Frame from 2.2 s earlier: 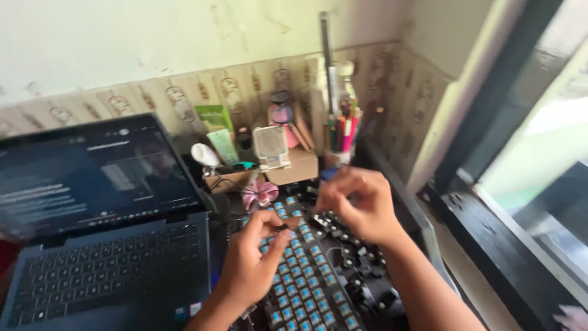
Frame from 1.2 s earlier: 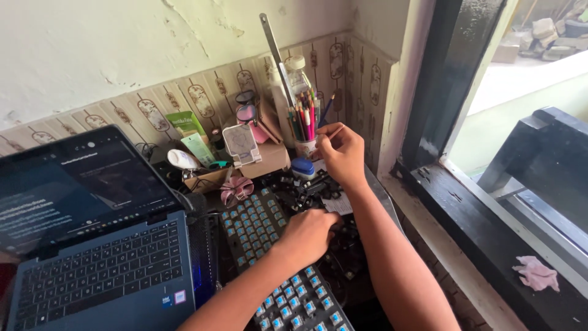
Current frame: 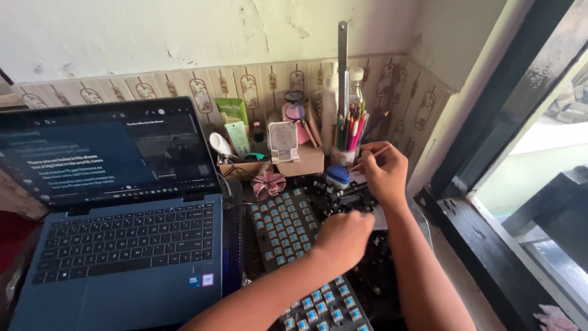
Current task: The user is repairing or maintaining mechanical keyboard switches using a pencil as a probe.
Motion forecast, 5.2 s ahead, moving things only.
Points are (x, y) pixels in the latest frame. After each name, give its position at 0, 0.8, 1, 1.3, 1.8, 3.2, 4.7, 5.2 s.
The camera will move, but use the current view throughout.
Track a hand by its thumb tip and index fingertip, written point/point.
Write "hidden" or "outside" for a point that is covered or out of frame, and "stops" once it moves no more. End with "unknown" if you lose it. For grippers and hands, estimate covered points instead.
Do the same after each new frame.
thin pink brush: (369, 158) (331, 196) (330, 198) (327, 201) (327, 198) (335, 198) (337, 192) (334, 192)
black keycap: hidden (285, 205) (285, 210) (285, 212) (285, 214) (293, 218) stops
left hand: (361, 231)/(361, 229) (288, 214)/(288, 194) (289, 216)/(287, 200) (288, 219)/(289, 200) (289, 220)/(287, 208) (301, 228)/(297, 210) stops
right hand: (365, 151)/(362, 150) (323, 200)/(318, 197) (324, 201)/(319, 198) (321, 204)/(315, 201) (320, 202)/(317, 200) (331, 197)/(328, 197) stops

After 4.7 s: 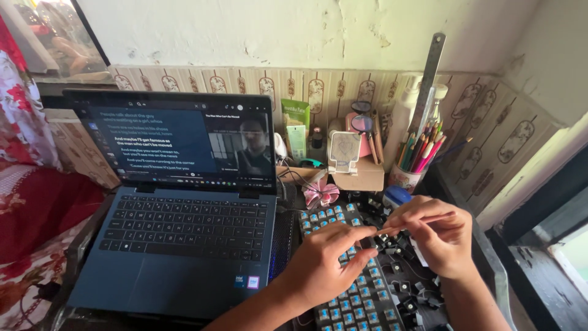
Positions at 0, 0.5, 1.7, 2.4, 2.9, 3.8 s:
thin pink brush: (415, 223) (411, 223) (416, 228) (415, 226) (414, 233) (405, 236)
right hand: (412, 224)/(407, 223) (411, 225)/(403, 222) (416, 225)/(409, 223) (414, 226)/(407, 225) (410, 231)/(406, 229) (402, 237)/(395, 234)

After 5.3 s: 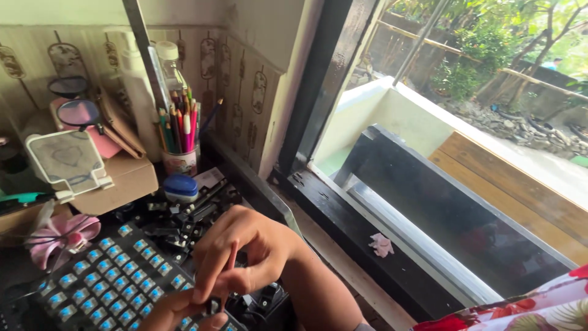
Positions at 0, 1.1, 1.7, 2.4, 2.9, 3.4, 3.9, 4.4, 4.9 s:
thin pink brush: (229, 267) (241, 259) (219, 274) (224, 217) (231, 165) (235, 163) (195, 177) (116, 249) (116, 306)
black keycap: (212, 306) (209, 322) (210, 305) (169, 322) hidden hidden hidden hidden hidden
black keycap: hidden hidden hidden hidden hidden hidden (114, 255) outside outside
left hand: (216, 317)/(208, 292) outside/(208, 310) (214, 318)/(200, 302) (179, 330)/(159, 315) (208, 262)/(198, 253) (219, 286)/(221, 279) (134, 261)/(123, 242) outside outside
right hand: (219, 277)/(204, 287) (232, 275)/(216, 285) (223, 283)/(212, 283) (225, 207)/(221, 211) (226, 158)/(219, 155) (231, 151)/(225, 148) (213, 165)/(200, 167) (75, 275)/(52, 287) outside

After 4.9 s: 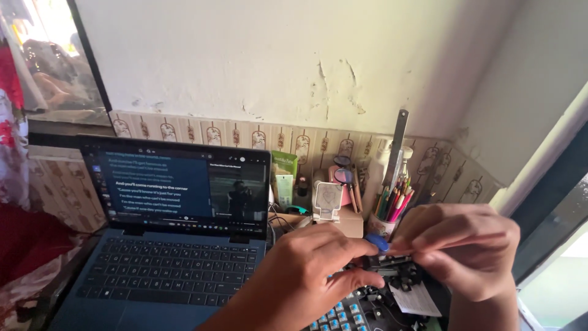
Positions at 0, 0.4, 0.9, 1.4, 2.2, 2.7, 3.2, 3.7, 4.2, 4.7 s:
thin pink brush: (441, 245) (425, 237) (427, 232) (426, 229) (416, 241) (419, 239) (416, 238) (419, 240) (416, 237) (417, 226)
black keycap: (369, 262) (365, 251) (372, 250) (360, 245) (361, 243) (363, 245) (365, 247) (364, 246) (364, 246) (363, 241)
left hand: (379, 284)/(370, 254) (380, 278)/(363, 250) (375, 267)/(380, 237) (363, 262)/(363, 232) (361, 256)/(358, 233) (363, 259)/(358, 237) (361, 258)/(362, 235) (363, 259)/(364, 236) (362, 256)/(362, 231) (360, 253)/(365, 227)
right hand: (425, 254)/(425, 250) (406, 249)/(409, 245) (413, 244)/(415, 242) (409, 241)/(408, 239) (391, 242)/(393, 240) (397, 245)/(398, 243) (393, 244)/(394, 242) (397, 247)/(397, 244) (394, 242)/(398, 239) (396, 231)/(408, 231)

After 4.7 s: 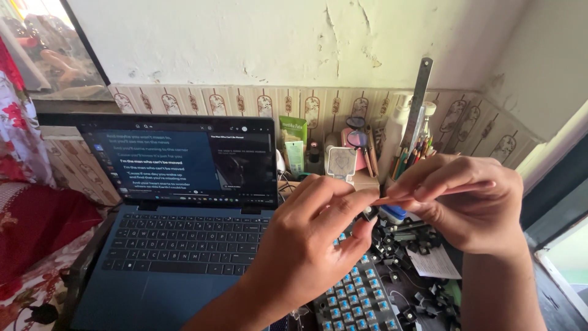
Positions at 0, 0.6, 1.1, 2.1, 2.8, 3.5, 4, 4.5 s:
thin pink brush: (434, 193) (402, 200) (387, 197) (398, 191) (433, 199) (431, 207) stops
black keycap: (369, 213) (362, 208) hidden hidden (355, 197) (360, 197) stops
left hand: (366, 226)/(371, 198) (363, 213)/(362, 196) (358, 208)/(355, 190) (347, 205)/(356, 182) (356, 209)/(365, 181) (359, 210)/(366, 184) (363, 212)/(367, 186) (362, 215)/(366, 189)
right hand: (409, 200)/(423, 200) (397, 203)/(408, 196) (383, 196)/(395, 188) (384, 199)/(393, 188) (403, 204)/(406, 197) (407, 209)/(391, 202) (411, 209)/(395, 201) (415, 215)/(396, 210)

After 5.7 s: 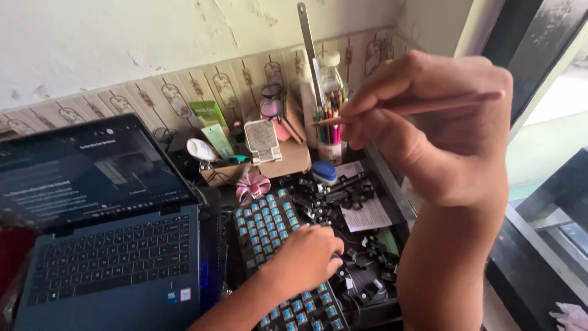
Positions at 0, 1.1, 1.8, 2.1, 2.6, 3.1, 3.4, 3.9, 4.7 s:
thin pink brush: (409, 109) (380, 134) (289, 178) (285, 179) (272, 185) (280, 186) (284, 188) (278, 193) (302, 174)
black keycap: hidden hidden (243, 195) (248, 197) (243, 199) (236, 203) (225, 204) stops
left hand: (339, 263)/(337, 252) (349, 266)/(346, 257) (236, 204)/(246, 186) (232, 201)/(248, 185) (229, 203)/(242, 186) (225, 209)/(235, 192) (222, 221)/(226, 193) (230, 225)/(229, 199) (230, 223)/(231, 201)
right hand: (378, 117)/(358, 108) (357, 151)/(334, 141) (278, 191)/(266, 189) (272, 189)/(256, 189) (261, 197)/(242, 198) (269, 195)/(252, 195) (271, 197)/(254, 195) (269, 204)/(253, 204) (291, 193)/(276, 185)

